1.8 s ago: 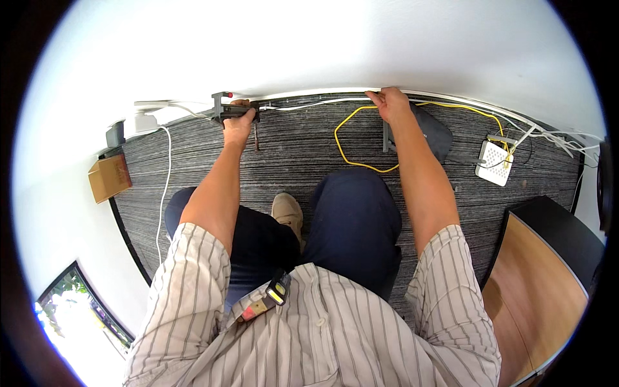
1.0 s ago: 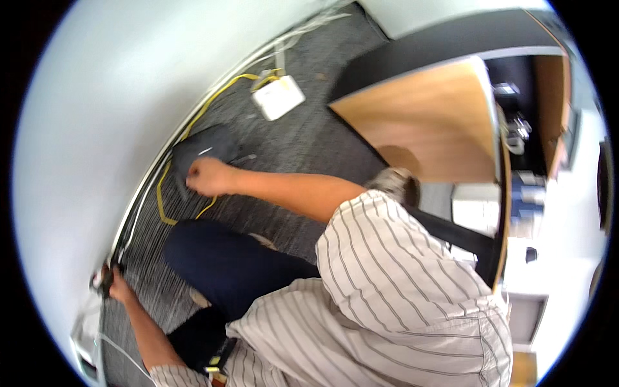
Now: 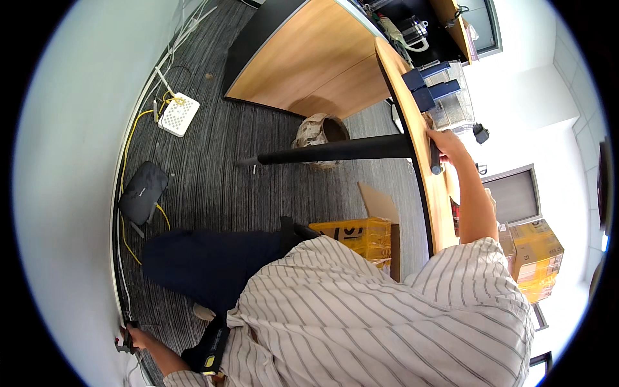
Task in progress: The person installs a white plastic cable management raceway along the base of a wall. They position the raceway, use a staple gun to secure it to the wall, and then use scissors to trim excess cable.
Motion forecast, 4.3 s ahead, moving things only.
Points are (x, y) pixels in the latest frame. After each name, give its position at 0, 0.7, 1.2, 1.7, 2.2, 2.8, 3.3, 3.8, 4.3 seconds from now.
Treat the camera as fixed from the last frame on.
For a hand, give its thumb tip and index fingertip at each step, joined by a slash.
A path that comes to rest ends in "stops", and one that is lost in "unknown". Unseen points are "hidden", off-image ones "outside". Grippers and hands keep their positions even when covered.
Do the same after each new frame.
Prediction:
dark grey staple gun with red tip: (127, 340) (134, 326) (130, 327) (131, 335) stops
claw hammer with dark handle: (434, 150) (202, 124) (146, 311) (164, 304) (184, 311) (180, 314) (156, 308) (187, 313) (178, 309)
left hand: (125, 324)/(121, 325) (134, 317)/(127, 319) (126, 311)/(124, 314) (129, 316)/(125, 320) stops
right hand: (430, 128)/(432, 141) (251, 145)/(268, 120) (148, 273)/(147, 271) (169, 283)/(165, 284) (194, 298)/(189, 295) (187, 299)/(182, 296) (170, 297)/(167, 293) (185, 301)/(181, 298) (188, 296)/(183, 292)

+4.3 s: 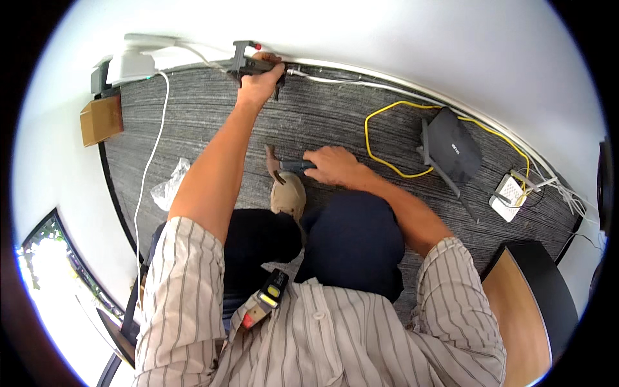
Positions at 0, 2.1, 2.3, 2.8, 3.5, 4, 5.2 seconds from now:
dark grey staple gun with red tip: (252, 65) (355, 80) (363, 81) (357, 65) (348, 85) (394, 114) (479, 166)
claw hammer with dark handle: (295, 165) hidden hidden (404, 239) (404, 239) hidden hidden
black router with antennas: (454, 147) (465, 163) (468, 163) (498, 232) (498, 275) (505, 267) (505, 267)
left hand: (286, 68)/(280, 63) (391, 128)/(389, 116) (394, 123)/(392, 112) (386, 107)/(383, 96) (381, 119)/(375, 107) (408, 152)/(402, 139) (460, 160)/(474, 145)
right hand: (308, 175)/(312, 165) (461, 172)/(453, 173) (460, 168)/(459, 172) (476, 220)/(475, 216) (482, 266)/(481, 265) (479, 280)/(475, 277) (478, 165)/(472, 164)

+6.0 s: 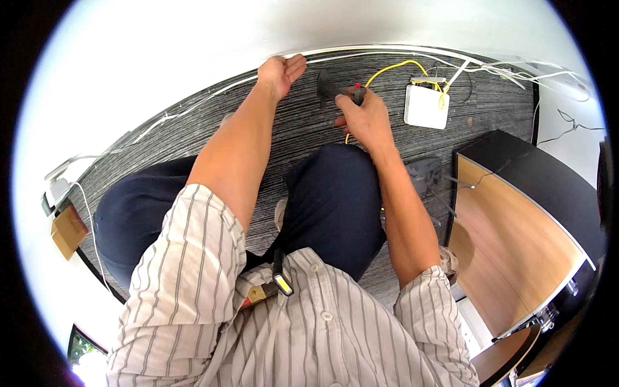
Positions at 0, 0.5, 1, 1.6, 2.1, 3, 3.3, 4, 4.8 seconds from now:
dark grey staple gun with red tip: (343, 93) (316, 66) (300, 66) (312, 59) (310, 61) (301, 56) (303, 45) (265, 53) (260, 57)
left hand: (284, 60)/(290, 58) (282, 62)/(288, 64) (283, 65)/(292, 70) (305, 82)/(292, 64) (304, 79)/(293, 62) (311, 74)/(291, 72) (310, 76)/(291, 69) (300, 63)/(284, 71) (298, 63)/(282, 70)
right hand: (344, 96)/(347, 104) (321, 68)/(329, 75) (305, 52)/(313, 63) (306, 51)/(314, 63) (304, 53)/(313, 62) (290, 50)/(303, 62) (289, 49)/(302, 58) (322, 188)/(329, 177) (308, 210)/(311, 207)

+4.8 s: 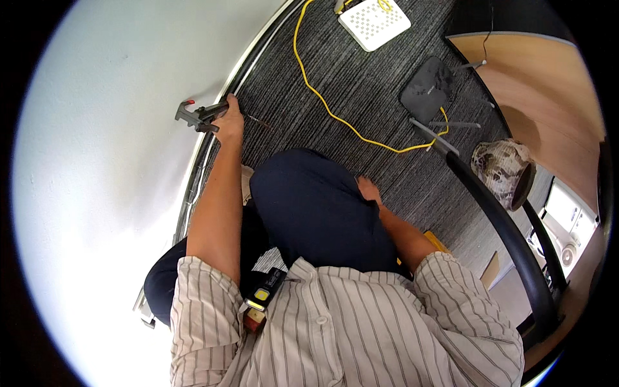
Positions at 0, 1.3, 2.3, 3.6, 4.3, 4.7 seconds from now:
dark grey staple gun with red tip: (205, 116) (215, 102) (207, 95) (198, 93) (199, 96) (194, 97)
claw hammer with dark handle: hidden (363, 162) (295, 179) (273, 160) (285, 168) (255, 151)
left hand: (233, 94)/(232, 105) (234, 93)/(234, 105) (233, 93)/(231, 105) (229, 85)/(227, 99) (228, 88)/(224, 102) (224, 83)/(223, 98)
right hand: (352, 190)/(354, 186) (366, 152)/(343, 144) (291, 175)/(279, 177) (269, 158)/(253, 165) (260, 157)/(244, 167) (251, 150)/(239, 162)

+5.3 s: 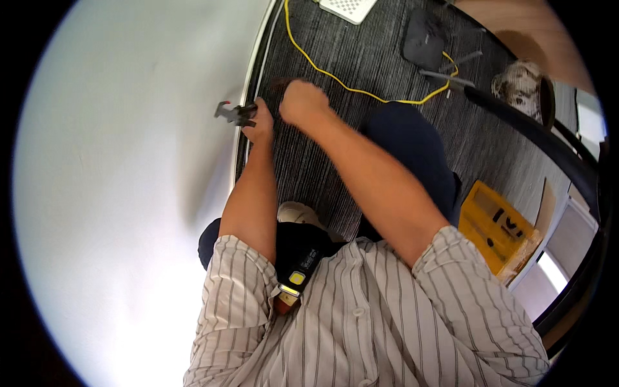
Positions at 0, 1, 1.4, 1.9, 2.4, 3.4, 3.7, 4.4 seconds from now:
dark grey staple gun with red tip: (238, 113) (197, 51) outside outside outside outside hidden hidden
claw hammer with dark handle: (286, 89) (354, 43) (348, 29) (320, 17) (361, 14) (350, 65) (364, 73) hidden
white perforated modem: (348, 8) (348, 8) (348, 8) (356, 4) (388, 5) (399, 4) stops
left hand: (255, 100)/(257, 106) (268, 25)/(245, 22) outside outside outside outside outside outside
right hand: (289, 106)/(297, 96) (374, 45)/(370, 40) (371, 30)/(366, 24) (342, 24)/(334, 16) (381, 27)/(373, 18) (381, 63)/(370, 59) (391, 76)/(389, 65) unknown

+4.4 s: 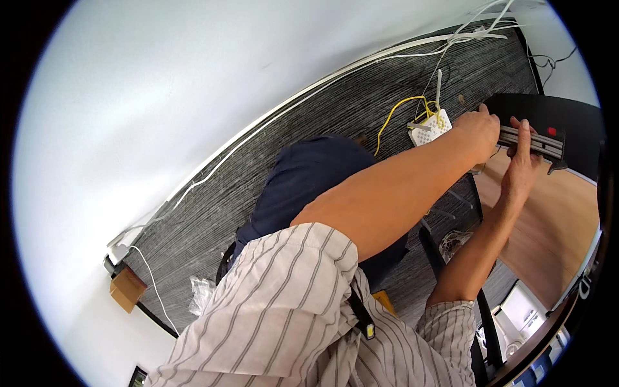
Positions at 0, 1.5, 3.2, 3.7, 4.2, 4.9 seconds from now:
dark grey staple gun with red tip: (527, 142) (390, 60) (355, 47) stops
white perforated modem: (429, 129) (429, 129) (429, 129) (429, 129) (435, 139) (443, 131)
yellow ethernet cable: (385, 124) (385, 124) (385, 124) (410, 123) (438, 126) (455, 139)
left hand: (484, 147)/(483, 131) (330, 74)/(336, 70) (353, 78)/(348, 72) (366, 72)/(351, 69) stops
right hand: (526, 123)/(518, 121) (375, 64)/(378, 60) (357, 59)/(364, 51) (386, 121)/(389, 121) (408, 124)/(413, 119) (369, 175)/(373, 172)

